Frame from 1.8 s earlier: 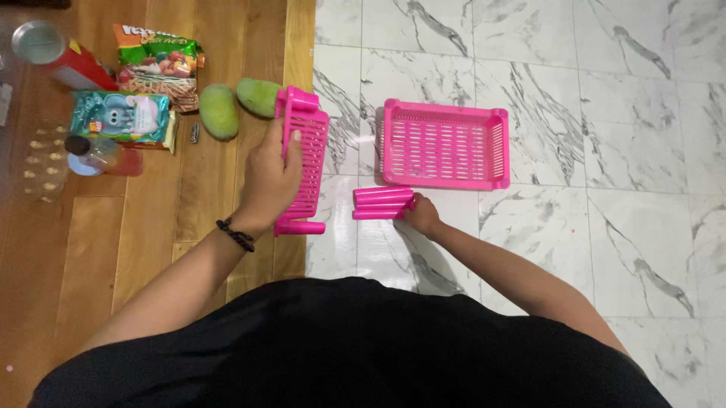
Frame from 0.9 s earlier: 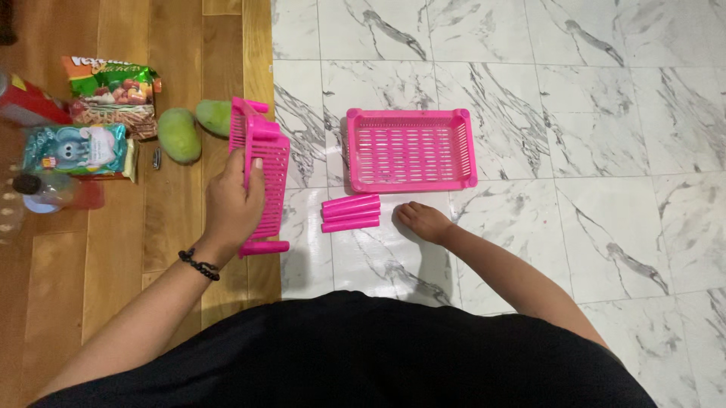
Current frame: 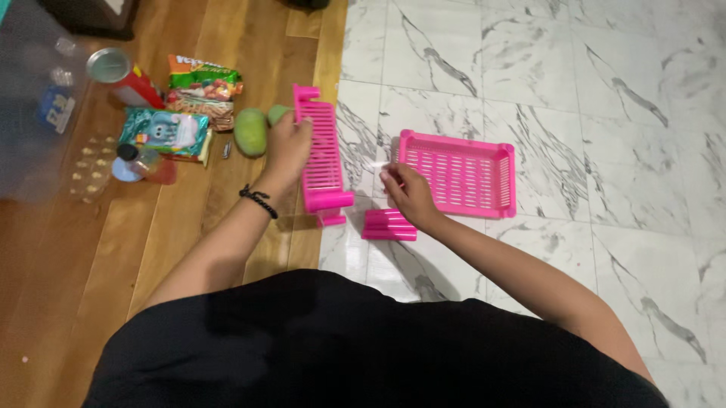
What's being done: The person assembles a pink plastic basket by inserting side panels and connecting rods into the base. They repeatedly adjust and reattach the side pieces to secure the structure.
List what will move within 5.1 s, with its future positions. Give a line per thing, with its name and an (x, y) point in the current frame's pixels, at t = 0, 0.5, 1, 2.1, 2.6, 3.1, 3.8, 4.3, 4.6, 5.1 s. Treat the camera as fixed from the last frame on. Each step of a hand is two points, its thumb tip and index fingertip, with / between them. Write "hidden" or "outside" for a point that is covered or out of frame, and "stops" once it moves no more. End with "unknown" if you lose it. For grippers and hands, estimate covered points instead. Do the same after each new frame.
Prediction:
pink slotted basket tray: (321, 153) (328, 160) (329, 159) (316, 160) (347, 151) (347, 155) (342, 155) (334, 148) (348, 150) (369, 162)
short pink plastic leg: (339, 199) (337, 205) (336, 201) (401, 187) (463, 236) (438, 233) (441, 233) (445, 233) stops
short pink plastic leg: (337, 220) (330, 229) (334, 231) (336, 225) (339, 222) (335, 222) (325, 224) (322, 223) (324, 236) (323, 228)
left hand: (309, 119)/(314, 123) (330, 146)/(329, 133) (321, 165)/(332, 159) (313, 165)/(325, 165) (354, 174)/(358, 163) (348, 180)/(355, 168) (345, 170)/(350, 165) (333, 148)/(339, 166) (340, 177)/(333, 157) (336, 189)/(329, 192)
right hand: (383, 175)/(383, 169) (336, 215)/(328, 193) (329, 217)/(321, 193) (398, 193)/(397, 183) (459, 240)/(459, 231) (450, 229)/(443, 219) (416, 192)/(413, 182) (336, 206)/(335, 181) (374, 133)/(382, 122) (426, 99)/(425, 95)

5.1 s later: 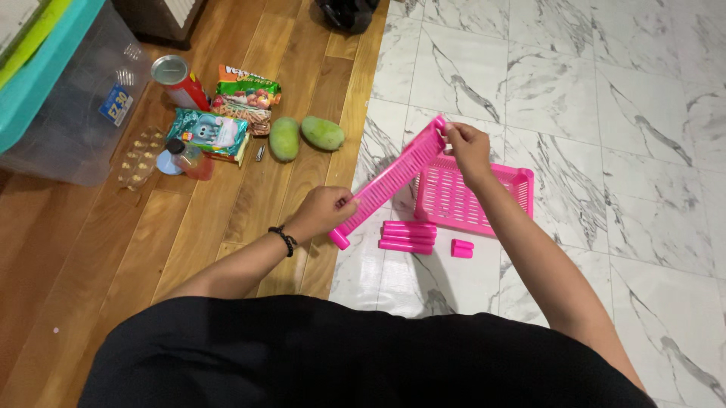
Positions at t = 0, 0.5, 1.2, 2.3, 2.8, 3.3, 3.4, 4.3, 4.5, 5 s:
pink slotted basket tray: (389, 181) (367, 155) (377, 176) (385, 181) (382, 182) (353, 221) (348, 224) (345, 223) (347, 216) (371, 200)
short pink plastic leg: (340, 240) (367, 202) (393, 179) (388, 172) (388, 170) (388, 181) (384, 181) (380, 183) (392, 177) (388, 180)
short pink plastic leg: hidden (362, 238) (350, 244) (348, 246) (347, 246) (335, 274) (325, 273) (317, 271) (319, 266) (340, 256)
left hand: (356, 204)/(349, 207) (355, 165)/(352, 183) (374, 190)/(381, 183) (371, 179)/(377, 167) (371, 177)/(377, 167) (382, 169)/(386, 154) (381, 167)/(384, 168) (378, 165)/(374, 167) (379, 152)/(376, 156) (383, 150)/(389, 147)
right hand: (448, 126)/(447, 122) (363, 225)/(359, 196) (385, 185)/(396, 163) (379, 177)/(393, 157) (379, 174)/(392, 153) (383, 191)/(391, 172) (380, 196)/(390, 174) (374, 195)/(389, 188) (379, 183)/(388, 183) (380, 188)/(384, 163)

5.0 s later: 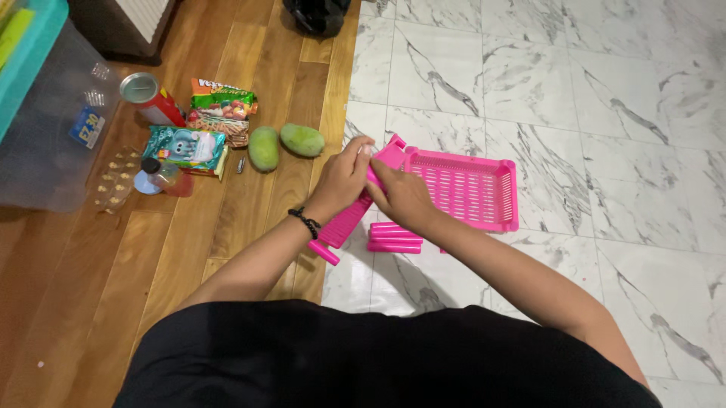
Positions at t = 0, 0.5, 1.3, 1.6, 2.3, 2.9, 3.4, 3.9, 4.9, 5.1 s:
pink slotted basket tray: (357, 198) (327, 179) (366, 165) (366, 161) (368, 160) (366, 156) (362, 172) (374, 150) (354, 148) (352, 149)
short pink plastic leg: (373, 177) (368, 208) (479, 244) (460, 245) (448, 245) hidden hidden hidden hidden hidden
short pink plastic leg: (329, 256) (300, 244) hidden hidden hidden (358, 235) (368, 225) (367, 195) (347, 183) (345, 183)
left hand: (366, 148)/(372, 143) (314, 132)/(324, 134) (370, 211)/(364, 189) (369, 214)/(360, 193) (375, 217)/(366, 194) (371, 181)/(361, 161) (362, 140)/(349, 112) (364, 171)/(370, 168) (330, 157)/(343, 168) (326, 158)/(338, 170)
right hand: (366, 186)/(368, 160) (361, 216)/(368, 189) (479, 249)/(483, 237) (467, 251)/(468, 240) (454, 251)/(456, 234) (445, 237)/(447, 224) (365, 236)/(376, 200) (359, 206)/(369, 186) (337, 190)/(338, 171) (333, 190)/(333, 171)

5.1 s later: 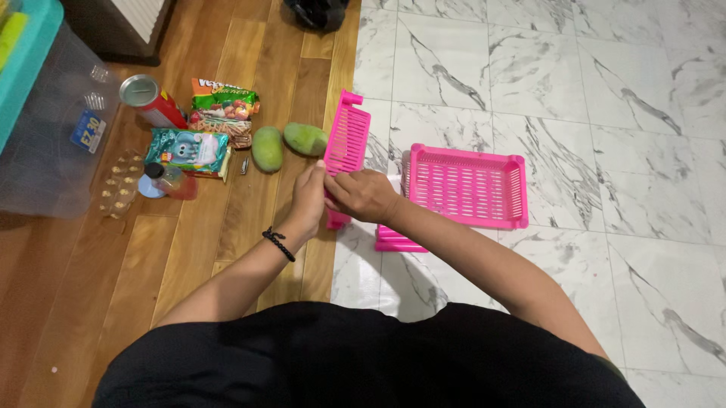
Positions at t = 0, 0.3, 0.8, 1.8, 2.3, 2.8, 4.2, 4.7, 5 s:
pink slotted basket tray: (346, 153) (344, 156) (346, 173) (349, 172) (325, 214) (319, 256) (348, 233) (349, 229) (347, 222)
short pink plastic leg: (338, 189) (336, 190) (344, 190) (345, 192) (361, 181) (355, 190) (450, 265) (446, 257) (449, 250)
left hand: (319, 163)/(332, 175) (321, 164)/(335, 173) (329, 163)/(341, 176) (331, 162)/(343, 173) (349, 183)/(356, 159) (344, 185)/(354, 180) (343, 197)/(355, 189) (343, 199)/(357, 188) (344, 189)/(350, 179)
right hand: (326, 197)/(325, 178) (327, 199)/(328, 179) (336, 199)/(340, 179) (335, 201)/(341, 177) (352, 187)/(365, 170) (348, 196)/(358, 186) (465, 274)/(455, 258) (458, 274)/(451, 263) (445, 268)/(442, 258)

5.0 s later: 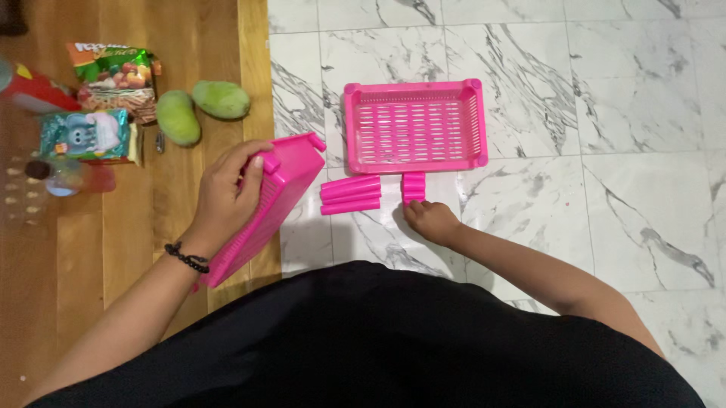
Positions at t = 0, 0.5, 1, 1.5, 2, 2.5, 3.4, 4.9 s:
pink slotted basket tray: (269, 199) (253, 175) (231, 172) (246, 191) (252, 202) stops
pink slotted basket tray: (415, 127) (415, 127) (415, 127) (415, 127) (415, 127) (415, 127) (429, 112) (232, 168)
left hand: (260, 161)/(267, 148) (294, 170)/(268, 124) (313, 211)/(325, 194) (252, 224)/(261, 209) (282, 191)/(276, 163) (370, 167)/(360, 154) (295, 168)/(275, 160) (154, 199)/(150, 186)
right hand: (413, 219)/(409, 209) (362, 110)/(369, 114) (327, 161)/(330, 158) (315, 183)/(320, 175) (398, 79)/(413, 65) (492, 137)/(513, 128) (482, 123)/(489, 130) (322, 140)/(325, 140)

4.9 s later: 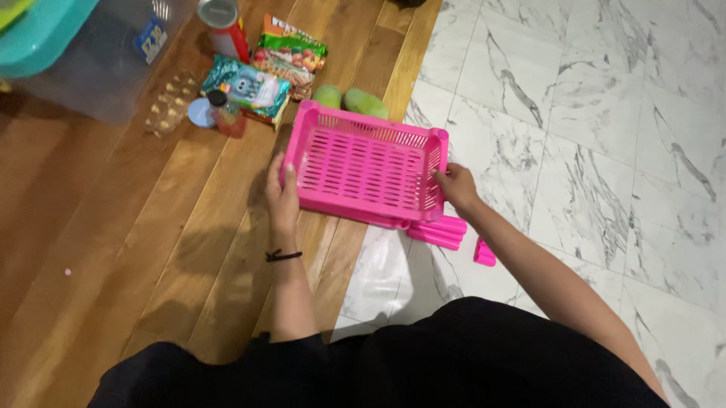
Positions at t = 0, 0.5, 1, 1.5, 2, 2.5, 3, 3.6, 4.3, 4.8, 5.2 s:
pink slotted basket tray: (365, 162) (427, 149) (410, 167) (377, 188) (405, 178) (396, 144) (384, 141) (375, 136) (362, 133) (361, 132) (356, 127)
long pink connecting rod: (446, 222) (446, 222) (446, 222) (446, 222) (432, 223) (437, 220) (440, 182) (432, 157) (446, 171) (441, 152) (465, 122)
left hand: (290, 161)/(284, 147) (432, 179)/(442, 150) (455, 223)/(456, 181) (448, 227)/(461, 225) (407, 180)/(402, 180) (388, 137)/(392, 124) (377, 145)/(377, 134) (369, 143)/(368, 137) (376, 146)/(379, 130) (374, 143)/(379, 124) (355, 123)/(352, 110)
right hand: (435, 171)/(434, 171) (486, 162)/(482, 173) (470, 175)/(468, 186) (451, 195)/(446, 207) (444, 235)/(446, 217) (445, 235)/(456, 221) (443, 185)/(450, 179) (452, 137)/(434, 128) (443, 146)/(426, 131) (430, 162)/(431, 142) (488, 138)/(498, 135)

